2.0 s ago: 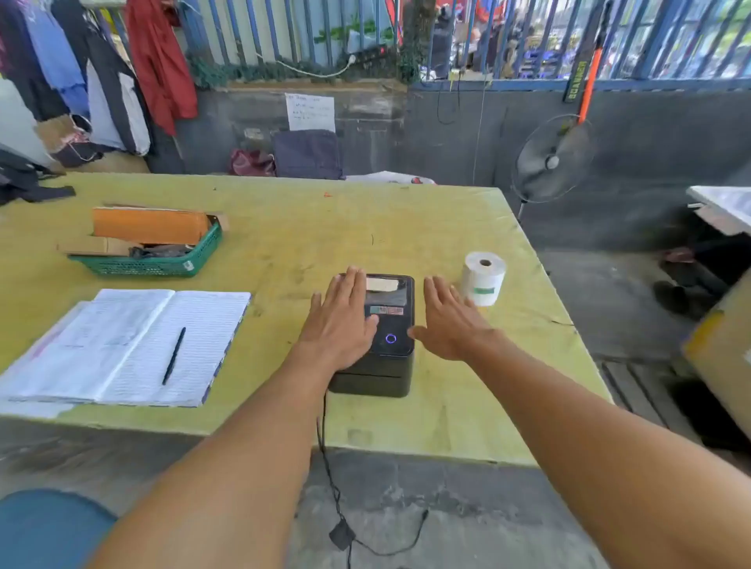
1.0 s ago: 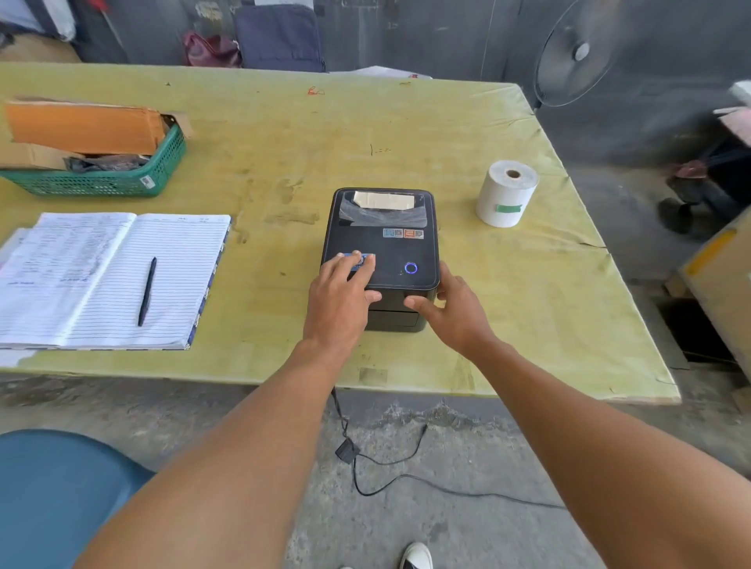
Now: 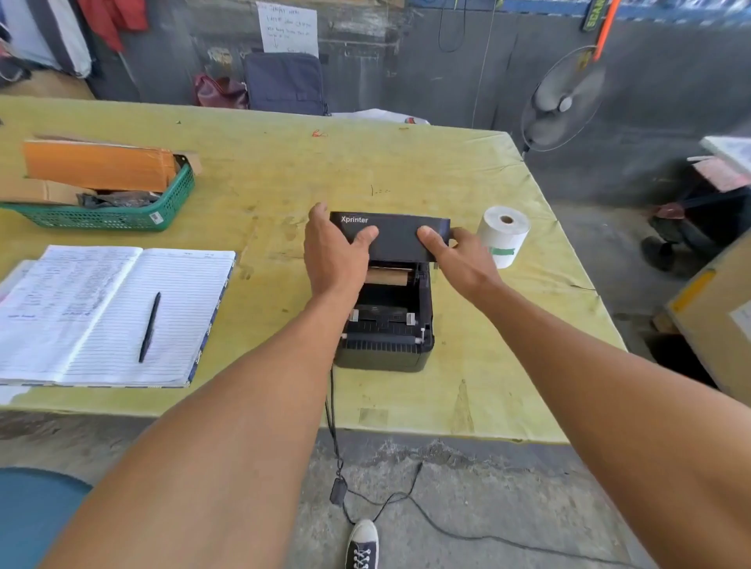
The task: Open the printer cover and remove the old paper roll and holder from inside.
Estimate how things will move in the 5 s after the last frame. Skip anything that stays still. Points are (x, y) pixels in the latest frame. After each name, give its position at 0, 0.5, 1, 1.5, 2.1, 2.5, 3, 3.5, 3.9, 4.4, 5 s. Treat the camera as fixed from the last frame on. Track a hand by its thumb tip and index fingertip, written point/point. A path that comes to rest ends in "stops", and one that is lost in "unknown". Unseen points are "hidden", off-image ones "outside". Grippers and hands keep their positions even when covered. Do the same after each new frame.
black printer cover: (390, 237) (392, 190) stops
brown cardboard core: (386, 277) (386, 277) (386, 277) (386, 277) (381, 276) (385, 262) (445, 264) (506, 305) (506, 327) (503, 315) (517, 275)
black holder spindle: hidden (414, 276) (414, 276) (414, 276) (414, 277) (447, 284) (493, 294) (546, 306) (542, 325) (541, 312) (561, 269)
flat black holder end plate: hidden hidden hidden hidden (411, 271) (419, 257) (482, 264) (577, 309) (566, 342) (572, 360) (574, 359)
flat black holder end plate: hidden hidden hidden hidden (352, 268) (356, 255) (407, 261) (472, 297) (476, 324) (474, 315) (484, 272)
left hand: (372, 225)/(326, 204) (348, 173)/(333, 166) (350, 154)/(352, 177) (350, 152)/(352, 175) (355, 279)/(351, 259) (357, 250)/(357, 248) (435, 253)/(427, 259) (495, 296)/(489, 300) (497, 322)/(493, 325) (496, 310)/(489, 314) (506, 270)/(499, 271)
right hand: (423, 226)/(437, 239) (431, 168)/(430, 205) (429, 149)/(433, 187) (432, 153)/(432, 190) (413, 285)/(414, 258) (414, 263)/(412, 258) (477, 258)/(470, 269) (563, 306)/(556, 315) (561, 355)/(566, 361) (567, 329)/(575, 343) (583, 264)/(575, 271)

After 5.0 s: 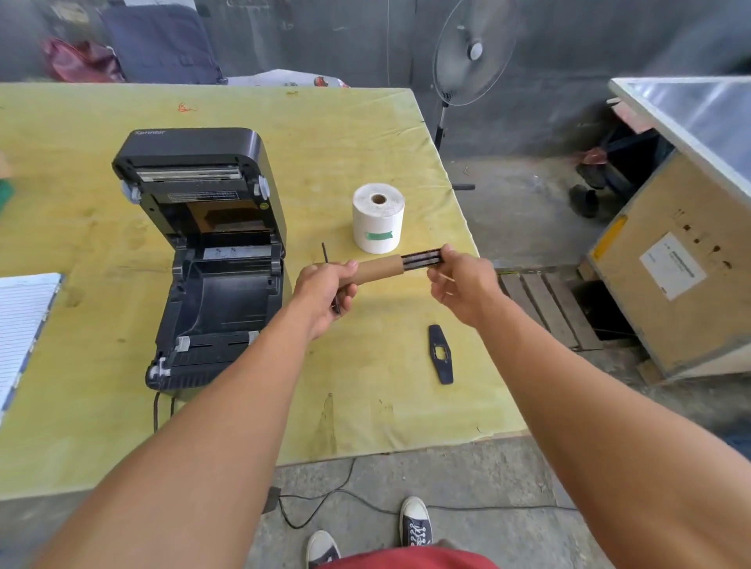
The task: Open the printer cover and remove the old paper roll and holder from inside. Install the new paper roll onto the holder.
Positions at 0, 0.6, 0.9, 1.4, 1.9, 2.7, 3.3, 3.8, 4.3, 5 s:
brown cardboard core: (372, 271) (362, 281) (356, 285) (393, 266) (381, 339) (384, 346) stops
black holder spindle: (419, 259) (415, 348) (413, 349) stops
flat black holder end plate: (330, 275) (323, 291) (319, 296) (342, 294) (342, 327) (341, 357) stops
green tape strip: (379, 236) (379, 236) (379, 236) (379, 236) (379, 236) (379, 236) (379, 236) (379, 236) (386, 236) (381, 190)
left hand: (357, 267)/(351, 269) (347, 280)/(346, 283) (341, 285)/(341, 286) (356, 282)/(361, 285) (345, 327)/(335, 318) (339, 356)/(324, 347) (317, 298)/(316, 289) (351, 219)/(352, 203) (380, 226)/(379, 201) (368, 186)/(366, 202)
right hand: (443, 250)/(436, 259) (408, 305)/(416, 316) (406, 304)/(417, 311) (402, 263)/(399, 270) (370, 329)/(391, 327) (377, 337)/(396, 337) (411, 295)/(416, 305) (425, 244)/(420, 245) (411, 239)/(405, 245) (380, 211)/(381, 187)

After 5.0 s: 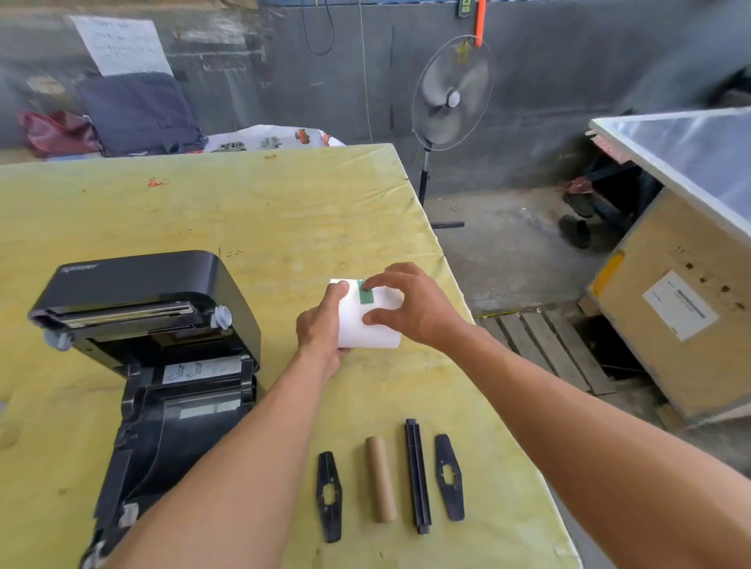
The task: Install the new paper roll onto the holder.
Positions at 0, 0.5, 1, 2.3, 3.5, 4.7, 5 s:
white paper roll: (364, 314) (364, 366) (372, 350) (362, 330) (388, 350) (380, 390) (367, 406)
green tape strip: (365, 292) (367, 316) (411, 293) (416, 355) stops
left hand: (349, 287)/(348, 302) (342, 334)/(345, 347) (346, 321)/(350, 333) (338, 305)/(340, 319) (338, 363)/(342, 367) (359, 396)/(358, 384) (347, 386)/(351, 387)
right hand: (364, 319)/(364, 287) (375, 295)/(371, 304) (412, 284)/(416, 296) (416, 330)/(415, 335) (405, 342)/(400, 340) (399, 396)/(392, 393) (388, 435)/(384, 405)

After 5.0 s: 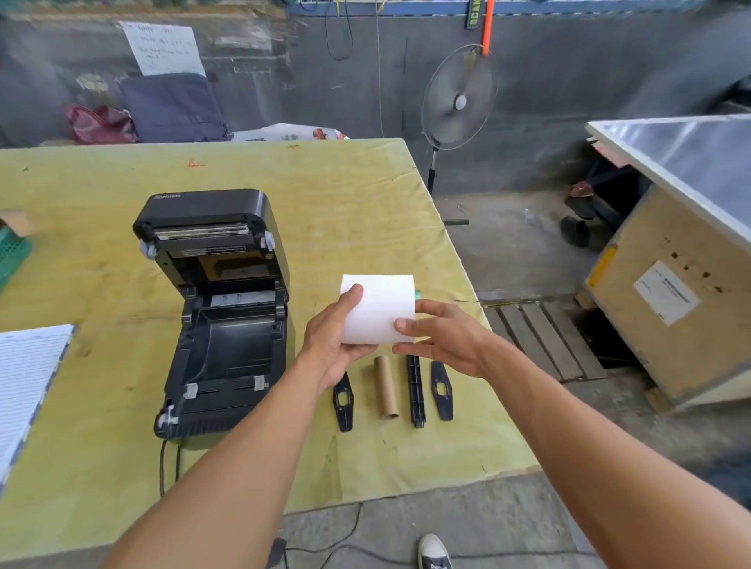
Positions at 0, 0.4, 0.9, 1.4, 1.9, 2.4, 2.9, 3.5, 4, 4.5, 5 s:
white paper roll: (378, 309) (361, 306) (349, 295) (371, 267) (369, 277) (369, 277) (379, 295) (367, 300) (384, 298) (375, 288) (376, 277)
black holder spindle: (415, 391) (415, 391) (419, 377) (437, 263) (433, 269) (410, 277) (419, 292) (406, 295) (424, 296) (416, 285) (418, 278)
flat black holder end plate: (441, 391) (441, 391) (441, 391) (441, 391) (441, 391) (441, 391) (441, 391) (451, 398) (431, 291) (418, 284) (413, 276)
left hand: (363, 290)/(365, 300) (342, 292)/(346, 299) (333, 276)/(333, 283) (356, 246)/(352, 260) (352, 253)/(348, 268) (351, 252)/(348, 270) (362, 272)/(357, 290) (348, 278)/(342, 295) (364, 275)/(359, 292) (356, 262)/(352, 278) (355, 250)/(351, 267)
right hand: (393, 326)/(391, 314) (424, 350)/(430, 346) (410, 349)/(423, 338) (461, 254)/(479, 254) (455, 261)/(465, 257) (415, 278)/(405, 274) (427, 291)/(424, 293) (439, 387)/(450, 374) (427, 284)/(422, 271) (424, 289)/(414, 266) (416, 282)/(414, 276)

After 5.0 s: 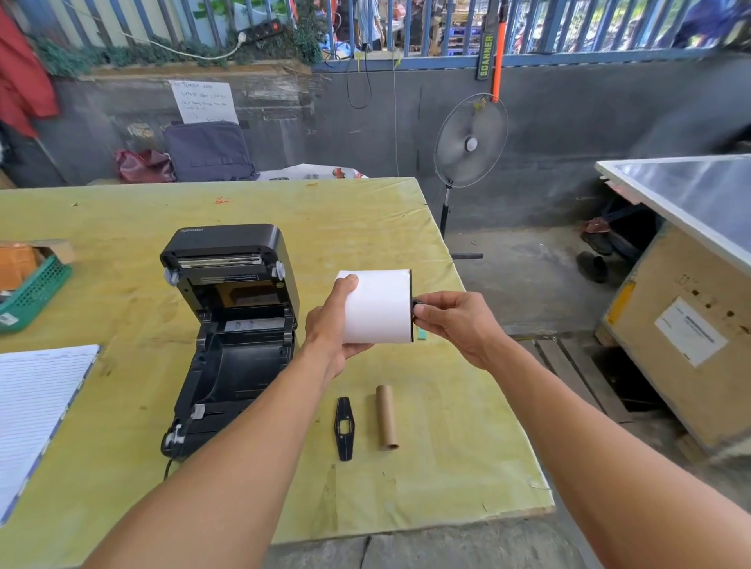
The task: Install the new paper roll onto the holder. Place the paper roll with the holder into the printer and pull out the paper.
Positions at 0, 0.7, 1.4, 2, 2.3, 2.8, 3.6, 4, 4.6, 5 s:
white paper roll: (377, 306) (397, 315) (404, 314) (397, 311) (394, 306) (379, 305) (283, 347) (228, 336) (229, 332) (234, 332)
black holder spindle: (417, 307) (389, 311) (365, 314) (358, 313) (357, 309) hidden hidden hidden hidden hidden
flat black holder end plate: (412, 306) (433, 293) (437, 289) (430, 284) (426, 279) (409, 278) hidden hidden hidden hidden
flat black holder end plate: (344, 428) (344, 428) (352, 411) (350, 312) (351, 307) (341, 302) hidden hidden hidden hidden
left hand: (357, 280)/(355, 296) (385, 291)/(380, 306) (351, 434)/(328, 408) (356, 331)/(367, 313) (343, 313)/(351, 296) (342, 291)/(356, 296) (255, 340)/(262, 332) (199, 328)/(207, 328) (202, 329)/(210, 323) (213, 325)/(221, 329)
right hand: (415, 311)/(413, 306) (410, 291)/(424, 313) (416, 292)/(426, 312) (408, 288)/(422, 309) (405, 284)/(420, 303) (391, 281)/(406, 301) (298, 338)/(319, 339) (242, 339)/(254, 324) (239, 337)/(255, 319) (244, 335)/(260, 320)

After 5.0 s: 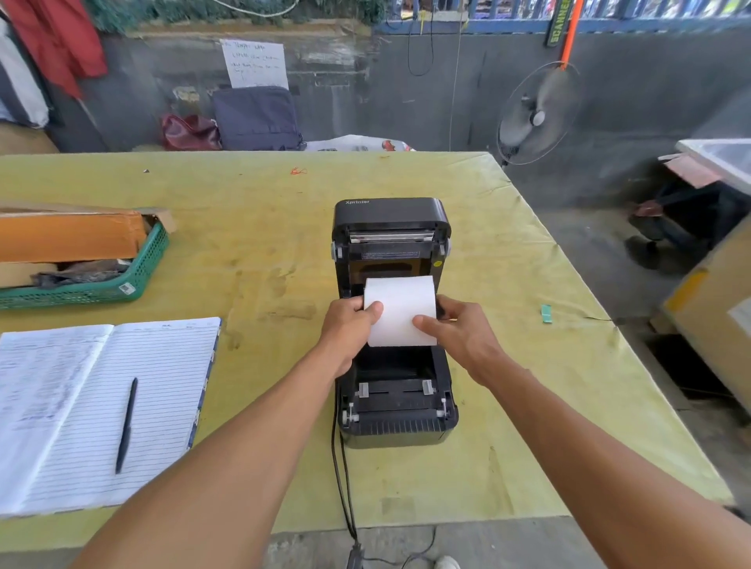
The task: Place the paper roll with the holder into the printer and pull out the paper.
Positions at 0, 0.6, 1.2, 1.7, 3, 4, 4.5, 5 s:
white paper roll: (400, 311) (393, 322) (395, 330) (395, 331) stops
left hand: (379, 303)/(386, 308) (374, 318)/(370, 334) (376, 325)/(372, 340) (377, 325)/(375, 337) (375, 358)/(379, 316) (352, 383)/(370, 380) (350, 383)/(372, 382) (359, 384)/(376, 385)
right hand: (416, 315)/(420, 299) (407, 327)/(415, 311) (409, 334)/(413, 321) (408, 336)/(415, 322) (410, 364)/(412, 322) (440, 390)/(433, 381) (439, 379)/(424, 379) (430, 394)/(418, 385)

